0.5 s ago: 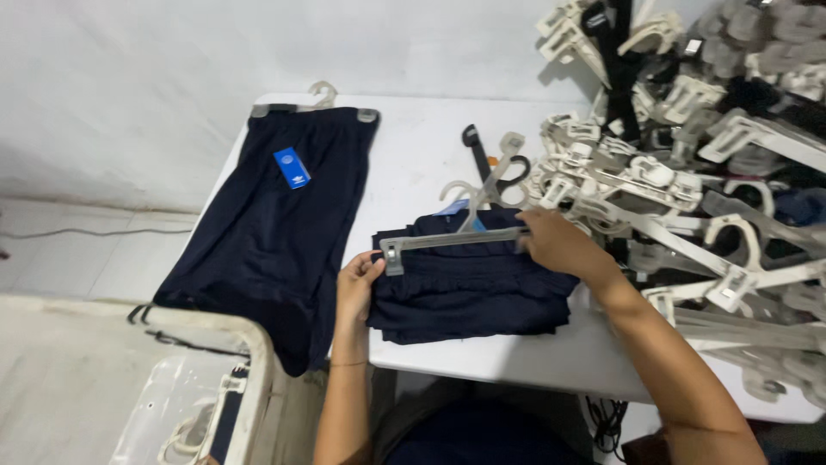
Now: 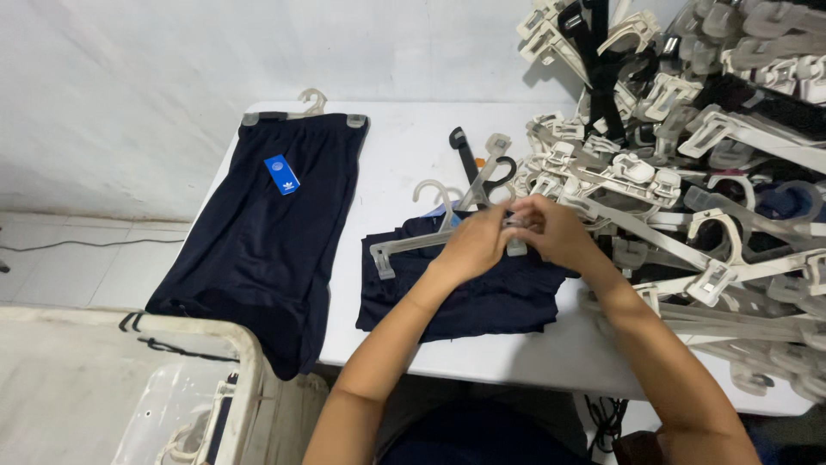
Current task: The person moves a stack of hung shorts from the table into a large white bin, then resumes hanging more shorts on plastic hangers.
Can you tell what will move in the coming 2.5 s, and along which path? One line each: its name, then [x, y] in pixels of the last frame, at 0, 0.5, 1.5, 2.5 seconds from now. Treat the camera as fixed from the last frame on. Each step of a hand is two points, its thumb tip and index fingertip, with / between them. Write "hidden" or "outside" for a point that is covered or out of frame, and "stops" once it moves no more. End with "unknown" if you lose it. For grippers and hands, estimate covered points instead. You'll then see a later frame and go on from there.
translucent gray clip hanger: [444, 238] [444, 239] [449, 239] [433, 224]
folded navy shorts: [465, 287] [469, 285] [472, 284] [442, 273]
left hand: [515, 239]/[509, 211] [523, 233]/[524, 224] [526, 231]/[528, 228] [413, 316]/[345, 279]
right hand: [514, 240]/[518, 214] [520, 266]/[529, 265] [538, 271]/[557, 258] [524, 219]/[520, 215]

